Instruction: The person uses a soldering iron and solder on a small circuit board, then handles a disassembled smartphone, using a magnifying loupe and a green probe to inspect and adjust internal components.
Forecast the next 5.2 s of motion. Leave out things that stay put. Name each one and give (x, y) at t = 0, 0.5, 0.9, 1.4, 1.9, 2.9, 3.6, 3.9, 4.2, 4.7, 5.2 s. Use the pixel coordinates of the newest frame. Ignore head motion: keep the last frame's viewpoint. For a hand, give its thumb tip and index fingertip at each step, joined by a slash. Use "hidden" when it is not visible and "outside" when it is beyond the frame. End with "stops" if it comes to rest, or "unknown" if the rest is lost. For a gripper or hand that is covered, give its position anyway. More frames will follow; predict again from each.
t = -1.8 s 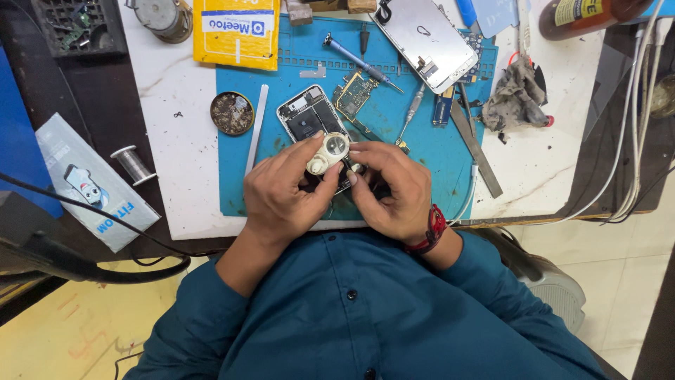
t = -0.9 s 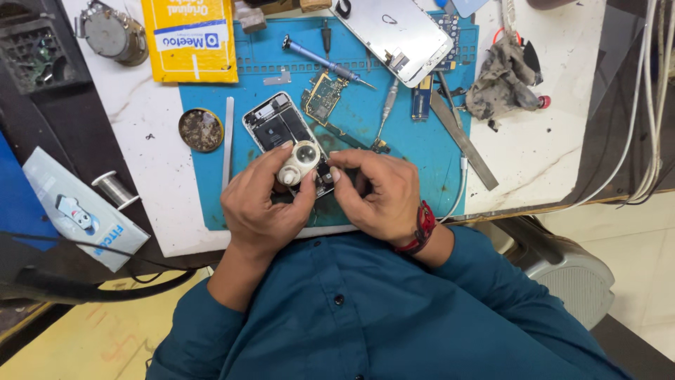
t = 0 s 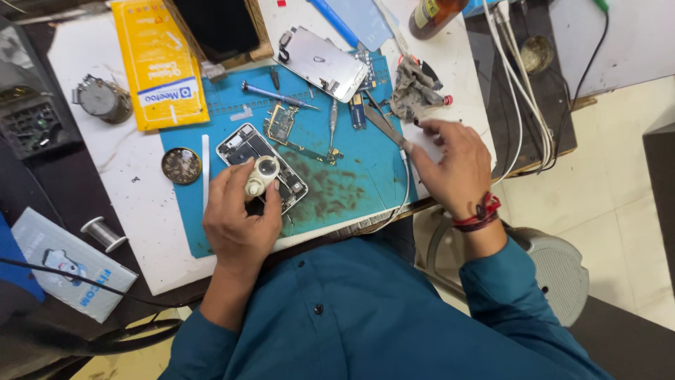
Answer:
white magnifying loupe: (262, 176) (255, 169) (249, 163) stops
flat metal file: (388, 128) (428, 130) (416, 152) (393, 146) (391, 145) (400, 135) (396, 137) stops
green soldering iron: (601, 5) (601, 5) (601, 5) outside (472, 178) (431, 193) (436, 186) (413, 196) (427, 190) (426, 190) (430, 183)
left hand: (271, 184)/(251, 160) (318, 186)/(301, 150) (365, 179)/(371, 159) (359, 184)/(358, 159) (349, 175)/(351, 165) (362, 163)/(358, 154) stops
right hand: (411, 144)/(423, 126) (452, 143)/(452, 140) (464, 140)/(468, 130) outside (473, 163)/(480, 154) (424, 188)/(426, 178) (417, 183)/(424, 177) (412, 193)/(411, 186) (413, 187)/(414, 183) (431, 169)/(429, 178) (420, 179)/(427, 168)

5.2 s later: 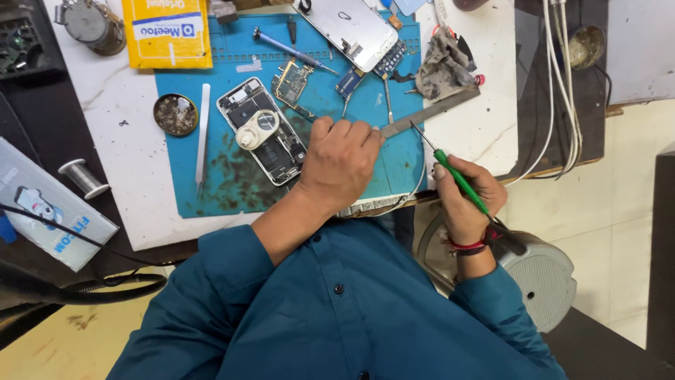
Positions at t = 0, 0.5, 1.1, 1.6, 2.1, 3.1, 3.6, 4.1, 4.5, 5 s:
green soldering iron: (456, 176) (462, 178) (449, 180) (424, 190) (438, 186) (430, 191) (459, 174) (437, 183) (430, 190) (452, 177)
right hand: (441, 170)/(449, 159) (447, 165)/(446, 170) (426, 175)/(436, 168) (422, 182)/(423, 174) (430, 172)/(436, 165) (428, 181)/(422, 172) (441, 176)/(437, 164) (428, 178)/(433, 170) (429, 181)/(428, 173) (433, 178)/(433, 170)

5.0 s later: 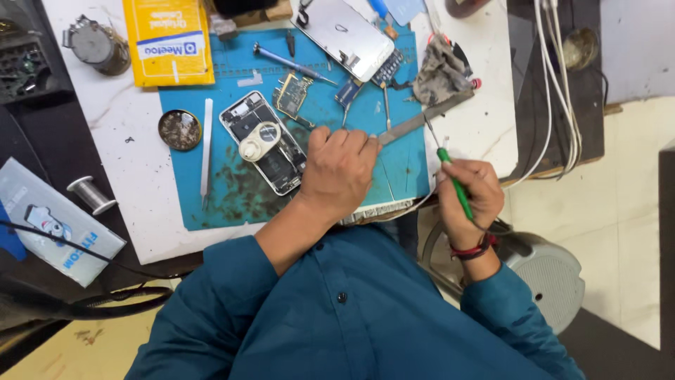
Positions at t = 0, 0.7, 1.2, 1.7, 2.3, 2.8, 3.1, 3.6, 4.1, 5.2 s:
white magnifying loupe: (259, 141) (259, 141) (259, 141) (259, 141) (259, 141) (259, 141) (259, 141) (247, 137) (257, 179) (253, 149)
green soldering iron: (454, 179) (443, 189) (459, 186) (449, 185) (438, 184) (474, 173) (447, 185) (359, 162) (356, 156) hidden
left hand: (376, 147)/(376, 141) (375, 152)/(376, 146) (376, 150)/(374, 146) (372, 152)/(374, 144) (371, 150)/(373, 145) (379, 148)/(377, 137) (323, 156)/(311, 131) (271, 149)/(248, 121) (275, 190)/(253, 164) (278, 160)/(254, 131)
right hand: (434, 180)/(434, 172) (453, 171)/(449, 172) (453, 173)/(458, 160) (450, 164)/(444, 173) (428, 181)/(428, 171) (458, 161)/(455, 154) (431, 175)/(437, 160) (336, 148)/(343, 139) (334, 146)/(340, 133) (586, 244)/(606, 242)

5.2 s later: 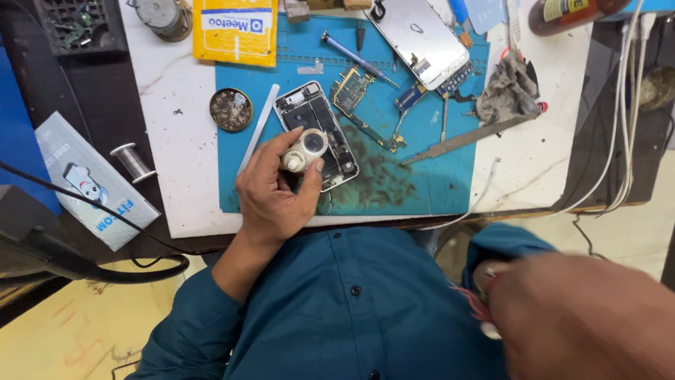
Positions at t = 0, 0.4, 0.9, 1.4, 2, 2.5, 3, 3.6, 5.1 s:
white magnifying loupe: (304, 151) (307, 151) (307, 151) (246, 163) (211, 145) (183, 130) stops
green soldering iron: hidden hidden (412, 163) (325, 155) (342, 154) (449, 167) (422, 171) (422, 174) (439, 158)
small round flux tin: (231, 110) (231, 110) (231, 110) (231, 110) (234, 106) (373, 128) stops
left hand: (318, 161)/(301, 129) (320, 160)/(303, 130) (321, 162)/(304, 132) (263, 167)/(233, 143) (250, 127)/(213, 91) (382, 151)/(352, 117) (384, 144)/(358, 116) stops
right hand: (635, 300)/(659, 304) (613, 355)/(597, 363) (395, 150)/(400, 137) (303, 150)/(305, 131) (320, 146)/(325, 131) (433, 152)/(441, 140) (406, 155)/(414, 151) (404, 156)/(413, 152) (421, 142)/(422, 135)

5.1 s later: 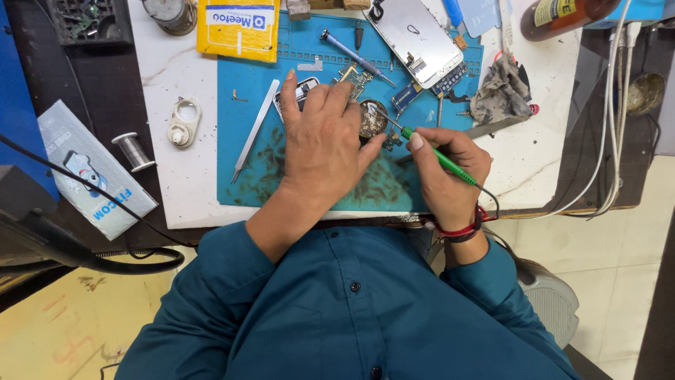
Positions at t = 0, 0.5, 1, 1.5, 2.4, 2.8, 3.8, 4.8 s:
green soldering iron: (435, 154) (420, 166) (425, 163) (429, 161) (430, 160) (430, 159) (420, 170) (420, 168)
right hand: (417, 139)/(418, 131) (403, 154)/(407, 146) (408, 155)/(410, 142) (414, 145)/(414, 149) (412, 146)/(415, 142) (412, 145)/(415, 141) (406, 165)/(401, 153) (407, 164)/(402, 151)

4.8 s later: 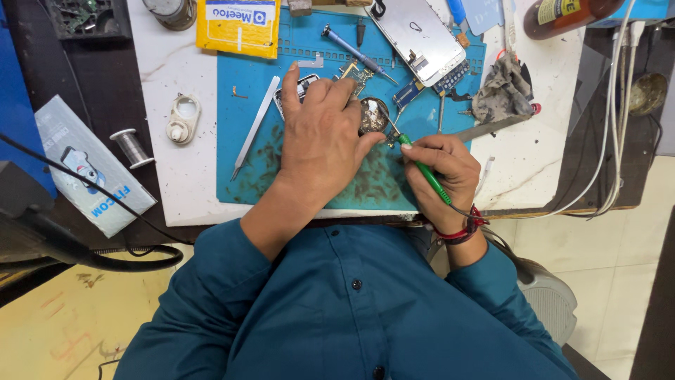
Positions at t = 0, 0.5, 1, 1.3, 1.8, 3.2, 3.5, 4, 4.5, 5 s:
white magnifying loupe: (182, 119) (182, 119) (182, 119) (182, 119) (182, 119) (183, 125) (176, 118) (309, 137) (320, 135) (320, 137)
green soldering iron: (422, 167) (420, 169) (424, 168) (480, 156) (477, 164) (349, 159) (356, 156) (407, 153) (409, 167) (404, 170)
opened white smartphone body: (305, 87) (305, 87) (305, 87) (305, 87) (305, 87) (310, 131) stops
left hand: (380, 140)/(356, 107) (381, 140)/(357, 107) (381, 141)/(358, 106) (385, 139)/(358, 89) (261, 144)/(235, 119) (203, 141)/(170, 118) (195, 134)/(165, 111) (320, 152)/(306, 123) (330, 153)/(313, 125) (334, 155)/(313, 128)
right hand: (409, 162)/(405, 149) (408, 163)/(404, 150) (413, 162)/(410, 149) (470, 157)/(474, 139) (485, 175)/(482, 159) (310, 189)/(336, 134) (317, 184)/(342, 133) (382, 141)/(390, 125) (381, 151)/(388, 147) (374, 155)/(382, 148)

